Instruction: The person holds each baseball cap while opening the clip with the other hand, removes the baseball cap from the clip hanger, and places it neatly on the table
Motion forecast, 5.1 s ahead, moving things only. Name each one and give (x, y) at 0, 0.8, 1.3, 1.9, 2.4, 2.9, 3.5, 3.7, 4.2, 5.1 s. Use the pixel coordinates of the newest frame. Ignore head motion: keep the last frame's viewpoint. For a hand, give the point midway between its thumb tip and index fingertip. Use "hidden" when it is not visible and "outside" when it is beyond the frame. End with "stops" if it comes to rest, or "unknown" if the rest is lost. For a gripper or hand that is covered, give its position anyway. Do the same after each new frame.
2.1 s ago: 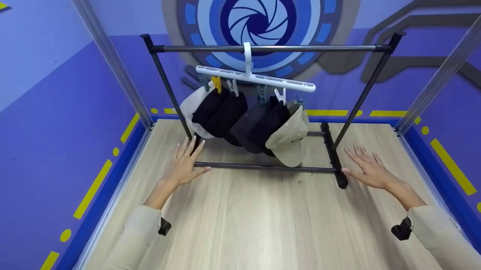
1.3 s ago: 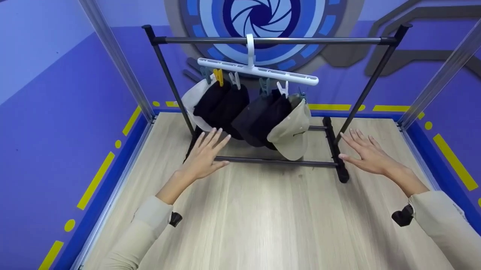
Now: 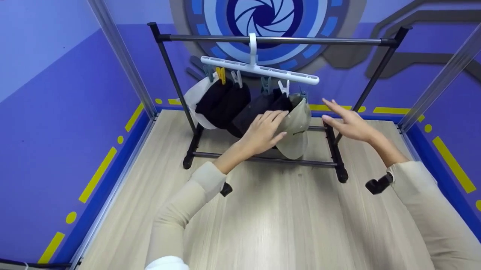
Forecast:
beige baseball cap: (295, 130) (296, 131) (294, 137) (295, 141) (294, 143) (292, 146) (287, 158) (288, 159) (277, 164) (246, 179)
left hand: (289, 125) (304, 115) (304, 119) (304, 120) (304, 120) (302, 124) (301, 134) (299, 136) (288, 142) (252, 158)
right hand: (324, 112) (308, 90) (301, 93) (301, 98) (302, 98) (303, 99) (303, 101) (302, 101) (304, 98) (319, 96)

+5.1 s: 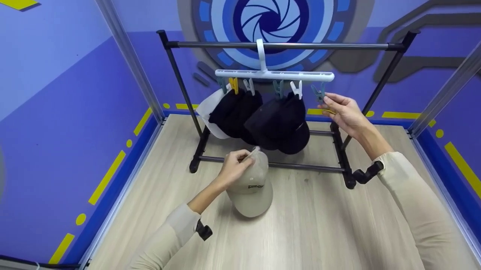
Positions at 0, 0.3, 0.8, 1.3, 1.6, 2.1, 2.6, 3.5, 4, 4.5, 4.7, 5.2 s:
beige baseball cap: (250, 184) (243, 182) (238, 183) (224, 177) (216, 178) (225, 194) stops
navy baseball cap with white R: (289, 124) (289, 124) (289, 124) (289, 124) (289, 124) (289, 124) (289, 124) (289, 124) (307, 127) (306, 136) (307, 138) (306, 142)
left hand: (257, 163) (238, 164) (222, 165) (205, 163) (194, 169) (194, 159) (232, 144) (286, 116) (295, 113) stops
right hand: (325, 101) (324, 111) (331, 123) (334, 132) (334, 135) (333, 138) (332, 133) (324, 92) (315, 89) (304, 95) (298, 94) (293, 95)

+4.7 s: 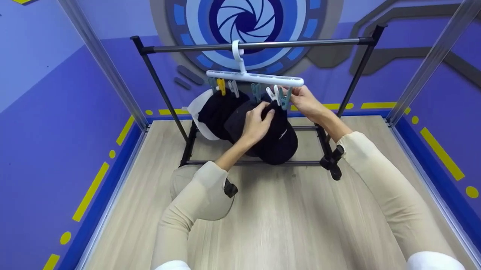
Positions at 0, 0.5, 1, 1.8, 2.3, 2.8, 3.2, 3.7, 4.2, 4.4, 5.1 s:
navy baseball cap with white R: (277, 135) (277, 138) (276, 141) (270, 149) (263, 156) (252, 164) (240, 174) (231, 180) (223, 184) (222, 186) (213, 190)
left hand: (276, 112) (278, 112) (281, 114) (276, 123) (270, 130) (257, 140) (244, 151) (234, 158) (215, 167) (209, 170) (192, 176)
right hand: (278, 92) (274, 93) (276, 90) (280, 93) (293, 101) (304, 109) (312, 112) (314, 118) (316, 125) (318, 125) (319, 129)

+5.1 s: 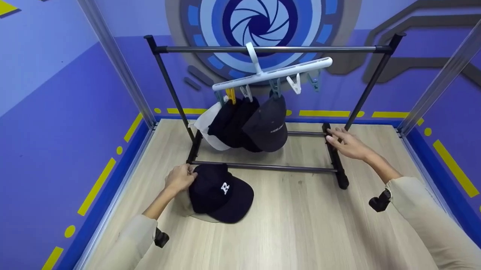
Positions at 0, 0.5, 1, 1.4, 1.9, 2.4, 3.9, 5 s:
dark gray baseball cap with lettering: (267, 124) (267, 124) (267, 124) (267, 124) (278, 132) (279, 137) (258, 148) (260, 146)
left hand: (198, 177) (197, 173) (217, 155) (252, 123) (276, 106) (279, 105) (271, 112) (272, 116)
right hand: (329, 137) (329, 139) (328, 141) (324, 142) (317, 144) (312, 140) (268, 94) (269, 97)

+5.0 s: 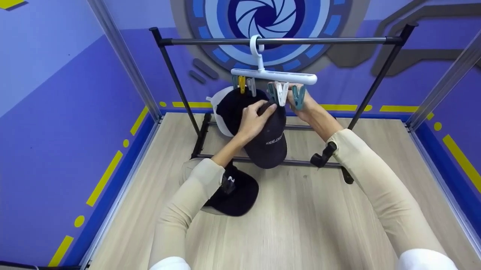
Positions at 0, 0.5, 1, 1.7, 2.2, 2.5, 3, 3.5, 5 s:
dark gray baseball cap with lettering: (268, 136) (268, 143) (266, 150) (267, 157) (262, 163) (258, 166) (256, 168) (255, 174) (252, 189)
white clip hanger: (266, 74) (268, 74) (270, 73) (276, 68) stops
left hand: (278, 109) (282, 115) (283, 126) (282, 134) (276, 140) (273, 143) (269, 147) (262, 147) (229, 177)

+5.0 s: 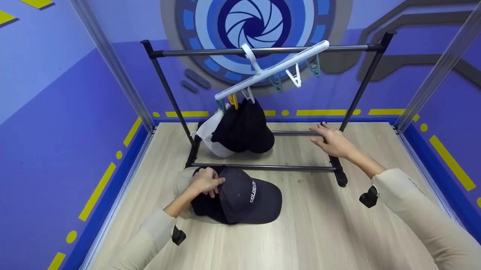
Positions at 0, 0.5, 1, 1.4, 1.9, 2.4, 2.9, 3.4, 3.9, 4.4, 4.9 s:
plain black baseball cap: (254, 127) (254, 127) (254, 127) (254, 127) (254, 127) (256, 127) (255, 129) (256, 131) (255, 128) (252, 127) (257, 140)
white clip hanger: (265, 73) (265, 73) (265, 73) (265, 73) (265, 73) (265, 73) (265, 73) (265, 73) (267, 80) (271, 78) (279, 77)
left hand: (224, 185) (223, 187) (225, 181) (233, 155) (245, 129) (252, 114) (253, 112) (255, 115) (254, 116) (261, 118) (270, 129)
right hand: (312, 136) (314, 139) (314, 141) (312, 142) (300, 142) (285, 136) (280, 129) (266, 109) (252, 100) (255, 100) (262, 98)

